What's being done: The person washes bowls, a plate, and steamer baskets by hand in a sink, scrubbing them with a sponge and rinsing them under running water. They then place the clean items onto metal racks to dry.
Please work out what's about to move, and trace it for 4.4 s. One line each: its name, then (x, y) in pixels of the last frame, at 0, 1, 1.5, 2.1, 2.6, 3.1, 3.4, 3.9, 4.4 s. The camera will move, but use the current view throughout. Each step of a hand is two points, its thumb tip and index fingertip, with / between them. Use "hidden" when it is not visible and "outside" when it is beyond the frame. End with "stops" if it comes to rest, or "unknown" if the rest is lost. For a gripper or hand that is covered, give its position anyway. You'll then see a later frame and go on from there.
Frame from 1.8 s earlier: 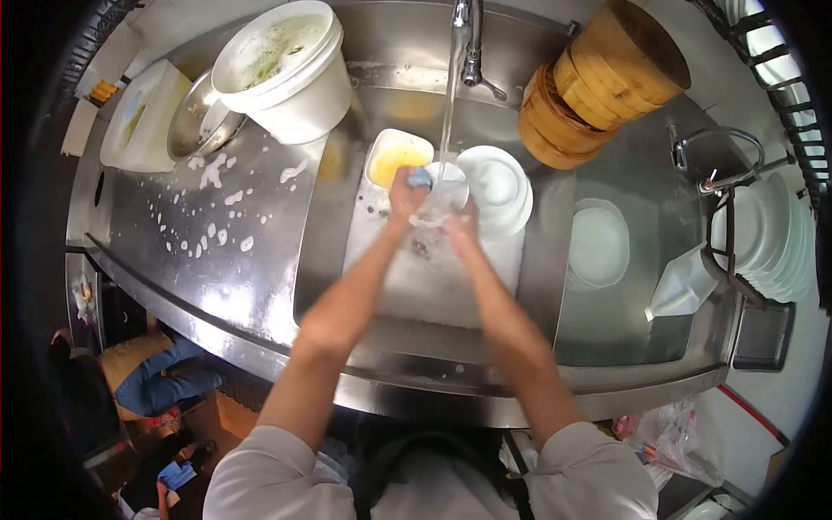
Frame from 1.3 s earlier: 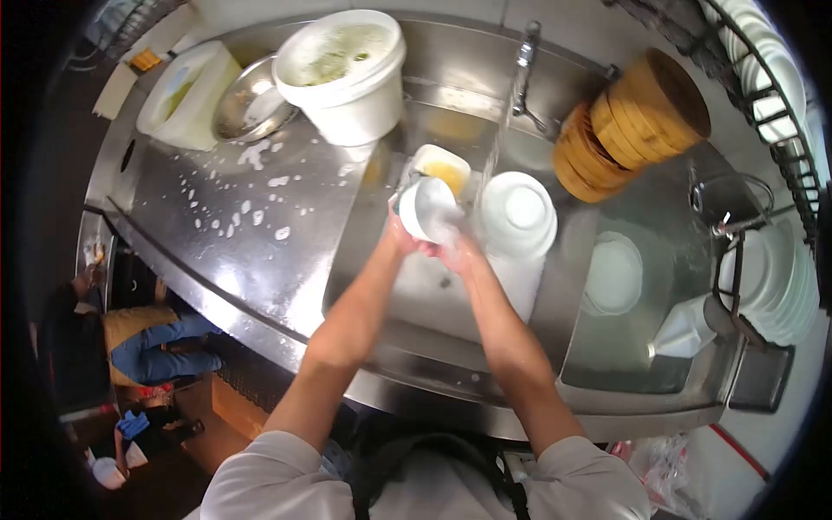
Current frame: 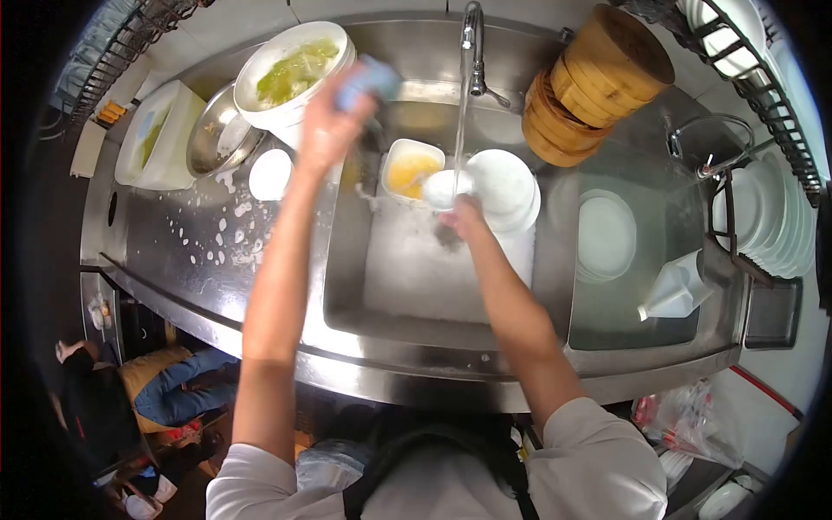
blue and green sponge: (368, 83) (441, 188) (433, 189) (438, 187) (432, 176) (360, 79) (280, 82) stops
small round white bowl: (270, 175) (270, 175) (270, 175) (270, 175) (270, 175) (270, 175) (270, 175) (322, 183) (512, 228)
small round white bowl: (447, 190) (469, 193) (452, 220) (453, 202) (452, 200) (444, 188) (431, 182) (630, 271) (612, 226)
left hand: (370, 99)/(361, 78) (454, 194)/(447, 175) (439, 198)/(446, 180) (440, 196)/(428, 185) (434, 176)/(438, 173) (355, 81)/(349, 77) (235, 160)/(229, 171) (316, 199)/(327, 196) (498, 236)/(490, 229)
right hand: (460, 193)/(457, 194) (462, 205)/(466, 195) (464, 220)/(457, 216) (464, 206)/(468, 196) (456, 206)/(454, 198) (446, 200)/(441, 202) (433, 197)/(427, 191) (626, 287)/(633, 280) (621, 245)/(640, 227)

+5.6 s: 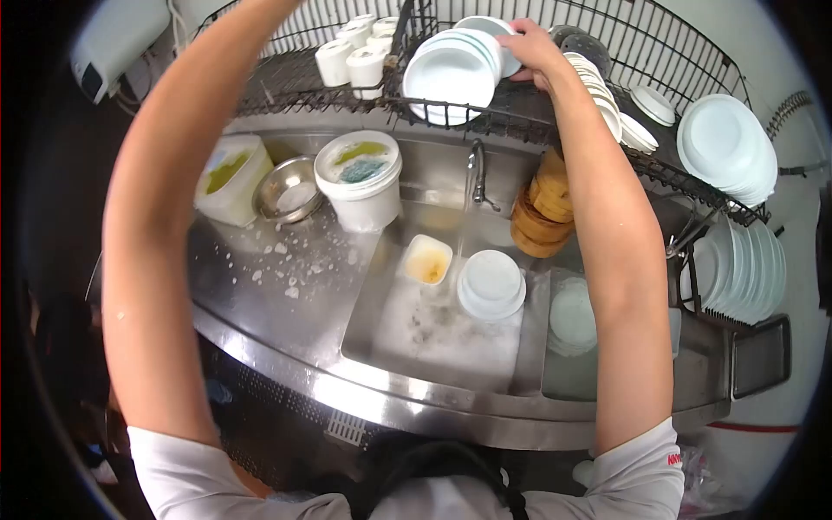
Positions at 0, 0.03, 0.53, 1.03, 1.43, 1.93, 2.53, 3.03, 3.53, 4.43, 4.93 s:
blue and green sponge: (361, 169) (361, 169) (361, 169) (361, 169) (361, 169) (373, 169) (414, 220) (446, 260) (443, 259) (437, 295) (393, 296)
square white dish: (426, 261) (426, 261) (426, 261) (426, 261) (426, 261) (426, 265) (432, 295) (438, 256) (468, 276) (494, 277) (501, 271)

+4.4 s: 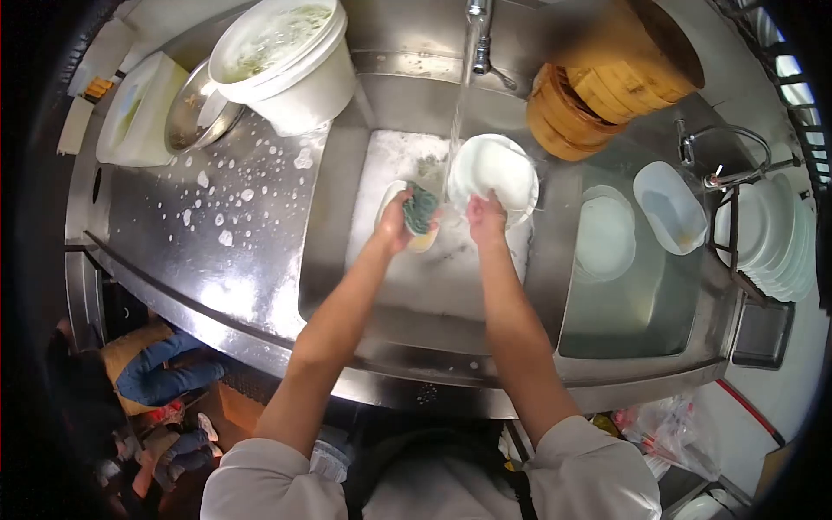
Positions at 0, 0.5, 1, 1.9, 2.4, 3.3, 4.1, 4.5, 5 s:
blue and green sponge: (419, 209) (355, 220) (421, 187) (379, 153) (344, 125) (256, 4) (432, 161) (396, 177) (409, 158)
square white dish: (404, 221) (401, 213) (435, 193) (447, 163) (508, 169) stops
square white dish: hidden hidden (400, 222) (400, 222) (400, 222) (413, 181) (433, 211) (442, 194) (432, 188)
left hand: (408, 191)/(428, 195) (348, 202)/(361, 206) (427, 208)/(433, 187) (417, 184)/(415, 188) (327, 106)/(349, 109) (279, 12)/outside (431, 189)/(446, 160) (415, 185)/(403, 178) (421, 178)/(415, 153)
right hand: (490, 192)/(483, 194) (434, 211)/(437, 207) (449, 210)/(452, 210) (460, 191)/(465, 189) (498, 195)/(493, 190) (441, 190)/(446, 181) (468, 209)/(465, 204) (468, 199)/(474, 188) (461, 195)/(457, 192)

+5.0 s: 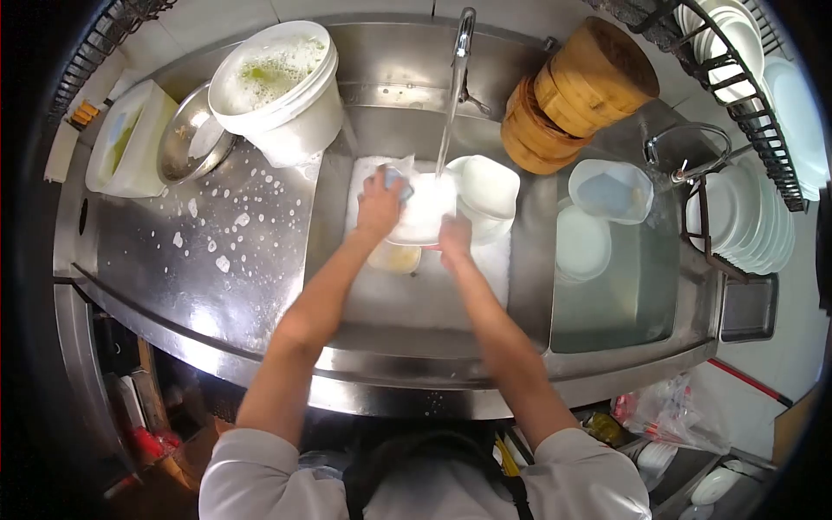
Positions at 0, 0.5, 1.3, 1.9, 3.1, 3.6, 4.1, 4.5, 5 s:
blue and green sponge: (397, 183) (384, 173) (351, 149) hidden hidden (388, 159) (326, 102) (289, 70) (422, 195)
square white dish: (420, 209) (423, 183) (489, 193) (495, 186) (495, 186) hidden hidden hidden hidden
square white dish: (394, 255) (394, 255) (394, 255) (382, 236) (438, 183) (491, 185) (497, 182) stops
square white dish: hidden hidden hidden hidden (384, 238) (384, 238) (385, 239) (386, 238) (419, 189)
left hand: (409, 201)/(402, 178) (390, 200)/(384, 193) (344, 134)/(355, 132) (288, 95)/(286, 88) (406, 206)/(402, 204) (366, 149)/(380, 140) (282, 107)/(281, 97) (281, 69)/(282, 51) (410, 214)/(421, 191)
right hand: (446, 214)/(442, 211) (441, 212)/(447, 211) (488, 215)/(481, 214) (413, 239)/(418, 239) (455, 211)/(466, 203) (486, 204)/(481, 202) (403, 244)/(419, 238) (414, 236)/(419, 233) (444, 201)/(444, 194)

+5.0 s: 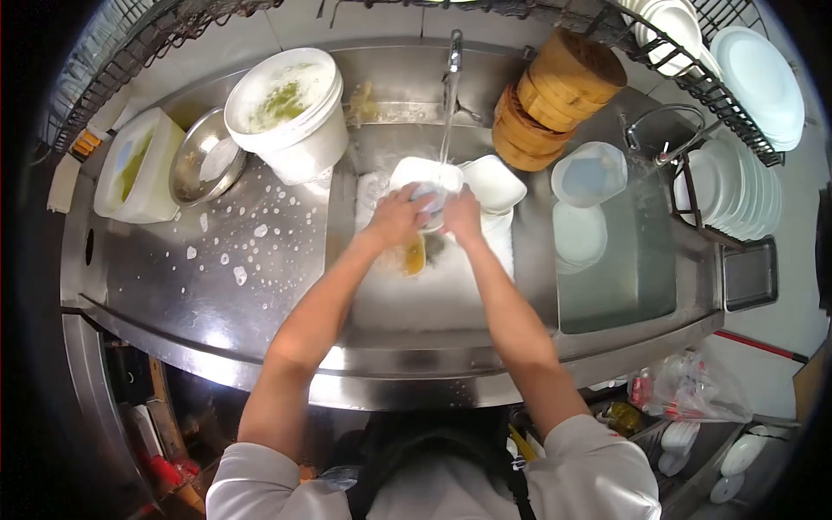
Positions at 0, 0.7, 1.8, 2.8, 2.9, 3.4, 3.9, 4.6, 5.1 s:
blue and green sponge: (428, 199) hidden (405, 180) (280, 68) (304, 75) (334, 151) (357, 202) (283, 98) (288, 98)
square white dish: (426, 190) (441, 197) (478, 185) (494, 181) stops
square white dish: (404, 255) (404, 255) (404, 255) (405, 214) (417, 196) (429, 224) (403, 226) (274, 224) (274, 224)
left hand: (418, 217)/(426, 195) (413, 205)/(406, 209) (396, 164)/(407, 164) (289, 70)/(278, 57) (314, 83)/(305, 64) (418, 225)/(422, 209) (363, 193)/(381, 194) (287, 108)/(273, 90) (291, 104)/(286, 87)
right hand: (448, 202)/(447, 197) (462, 217)/(471, 210) (472, 207)/(468, 209) (433, 218)/(437, 218) (443, 205)/(441, 208) (446, 228)/(444, 230) (421, 236)/(420, 233) (398, 227)/(407, 228) (413, 233)/(424, 227)

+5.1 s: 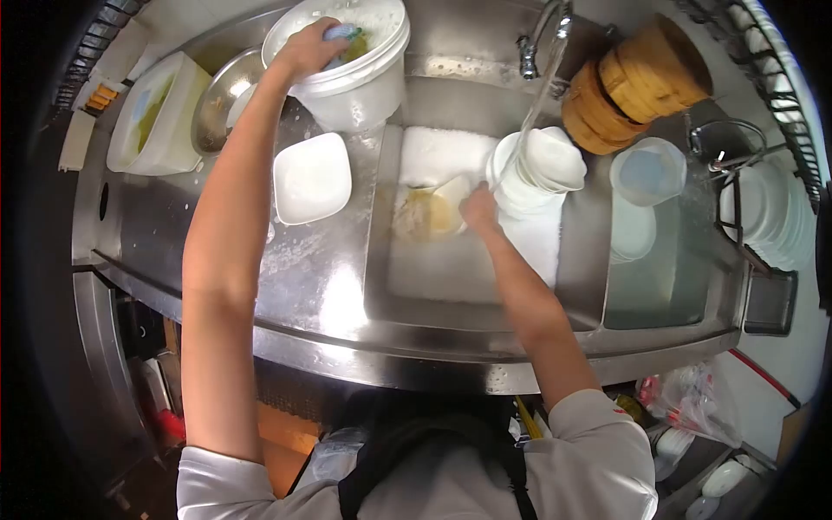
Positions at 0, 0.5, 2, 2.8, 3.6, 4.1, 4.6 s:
blue and green sponge: (342, 38) (479, 174) (252, 213) (349, 44) (479, 175) (449, 165) (425, 185)
square white dish: (443, 207) (496, 176) (337, 166) (306, 174) stops
square white dish: hidden (429, 225) (429, 225) (427, 219) (487, 172) (513, 174) (475, 184)
left hand: (347, 45)/(339, 26) (477, 182)/(481, 157) (219, 200)/(249, 181) (350, 55)/(347, 39) (474, 185)/(481, 160) (463, 178)/(455, 166) (451, 179)/(443, 187)
right hand: (466, 201)/(477, 196) (507, 190)/(504, 190) (376, 172)/(377, 174) (446, 231)/(452, 231) (493, 189)/(500, 178) (523, 200)/(528, 191) (505, 195)/(513, 186)

